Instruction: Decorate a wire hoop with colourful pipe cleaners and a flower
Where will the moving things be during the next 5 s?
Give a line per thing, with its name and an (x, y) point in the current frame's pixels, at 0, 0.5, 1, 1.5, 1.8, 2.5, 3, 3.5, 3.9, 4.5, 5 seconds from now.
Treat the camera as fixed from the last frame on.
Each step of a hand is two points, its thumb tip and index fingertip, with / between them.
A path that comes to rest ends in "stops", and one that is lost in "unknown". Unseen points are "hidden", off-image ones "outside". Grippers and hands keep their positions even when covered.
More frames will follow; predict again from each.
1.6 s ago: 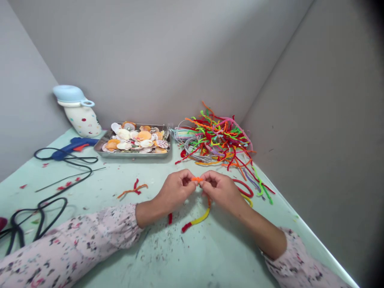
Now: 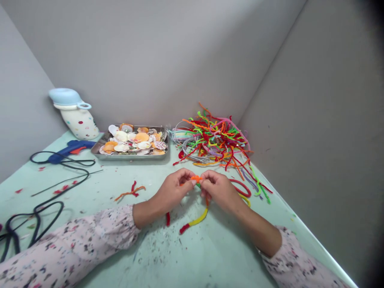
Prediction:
right hand: (201, 184)/(201, 184) (200, 182)/(198, 183) (194, 183)/(193, 182) (195, 181)/(193, 183) (196, 183)/(194, 186) (196, 184)/(196, 189) (197, 182)/(197, 185) (197, 178)/(196, 184) (197, 181)/(194, 177) (196, 182)/(194, 181) (197, 181)/(196, 184)

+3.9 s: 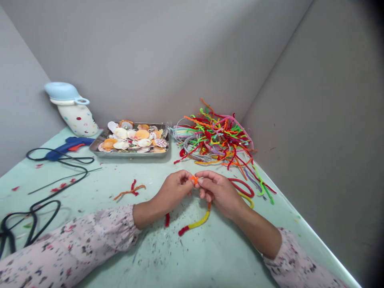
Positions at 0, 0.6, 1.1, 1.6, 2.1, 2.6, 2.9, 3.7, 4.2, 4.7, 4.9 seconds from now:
orange pipe cleaner flower: (194, 180) (193, 178) (193, 179) (193, 179) (194, 180) (195, 180) (195, 180) (200, 187) (197, 180) (197, 184) (201, 190)
left hand: (195, 181)/(196, 184) (195, 180)/(194, 184) (196, 181)/(196, 185) (196, 181)/(196, 185) (195, 184)/(195, 186) (197, 184)/(196, 186) (196, 185)/(195, 186) (194, 190)/(197, 190) (194, 184)/(195, 185) (195, 187)/(196, 187) (196, 193)/(199, 192)
right hand: (199, 181)/(196, 176) (198, 181)/(196, 181) (200, 181)/(198, 184) (200, 184)/(197, 182) (202, 184)/(198, 185) (202, 184)/(199, 185) (204, 183)/(200, 185) (206, 189)/(205, 193) (204, 184)/(201, 181) (206, 186)/(203, 189) (205, 188)/(206, 194)

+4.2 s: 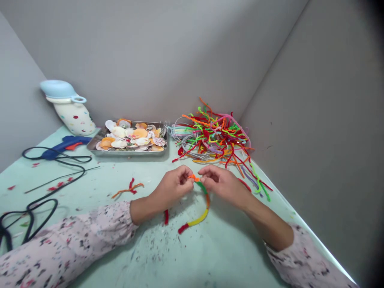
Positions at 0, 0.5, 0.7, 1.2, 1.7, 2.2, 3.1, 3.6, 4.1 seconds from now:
orange pipe cleaner flower: (194, 178) (194, 181) (198, 188) (195, 177) (197, 185) (196, 182) (196, 179) (196, 176) (193, 179)
left hand: (192, 182)/(192, 182) (192, 185)/(194, 185) (193, 190)/(196, 189) (195, 180)/(194, 183) (197, 187)/(196, 189) (196, 185)/(195, 187) (195, 180)/(195, 182) (196, 179)/(195, 179) (196, 177)/(194, 180)
right hand: (201, 182)/(199, 179) (203, 183)/(201, 186) (202, 185)/(203, 192) (204, 182)/(197, 181) (203, 183)/(202, 188) (202, 182)/(201, 186) (202, 182)/(200, 185) (198, 180)/(196, 182) (198, 180)/(195, 183)

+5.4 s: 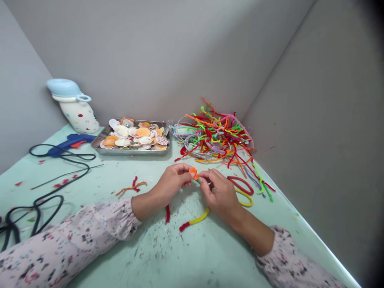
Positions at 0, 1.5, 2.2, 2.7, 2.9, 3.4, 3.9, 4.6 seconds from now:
orange pipe cleaner flower: (194, 173) (199, 170) (197, 171) (199, 172) (199, 173) (198, 173) (198, 173) (203, 183)
left hand: (195, 175)/(196, 176) (199, 175)/(201, 174) (197, 175)/(196, 177) (198, 175)/(198, 178) (197, 176)/(196, 178) (197, 176)/(196, 178) (198, 177)/(198, 178) (202, 184)/(201, 187)
right hand: (203, 181)/(198, 178) (200, 177)/(197, 175) (199, 175)/(199, 173) (201, 177)/(201, 170) (198, 180)/(198, 173) (200, 176)/(201, 170) (202, 175)/(201, 170) (206, 176)/(203, 178)

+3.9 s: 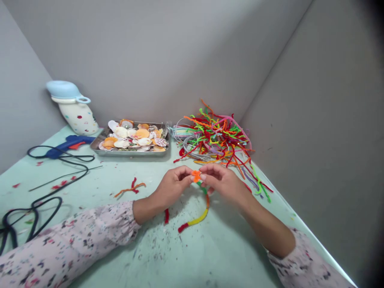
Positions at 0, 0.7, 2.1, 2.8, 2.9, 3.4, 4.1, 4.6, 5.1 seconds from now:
orange pipe cleaner flower: (196, 175) (201, 185) (195, 177) (197, 178) (197, 178) (199, 173) (196, 178) (195, 179) (195, 182)
left hand: (196, 179)/(197, 180) (200, 186)/(200, 189) (197, 180)/(195, 182) (199, 180)/(198, 184) (198, 180)/(198, 184) (197, 178)/(194, 178) (190, 182)/(194, 184) (191, 181)/(192, 182) (191, 181)/(191, 185)
right hand: (200, 177)/(199, 172) (204, 178)/(201, 180) (201, 183)/(198, 181) (202, 179)/(198, 177) (201, 179)/(198, 177) (202, 174)/(203, 175) (197, 180)/(196, 184) (196, 181)/(194, 180) (195, 182)/(194, 184)

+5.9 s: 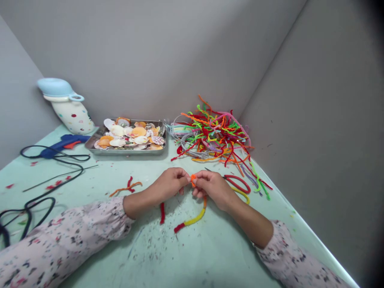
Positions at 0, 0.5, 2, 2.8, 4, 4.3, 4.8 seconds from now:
left hand: (192, 179)/(190, 184) (190, 179)/(190, 184) (190, 176)/(191, 178) (193, 177)/(195, 176) (190, 178)/(191, 178) (190, 179)/(191, 179) (192, 180)/(191, 181)

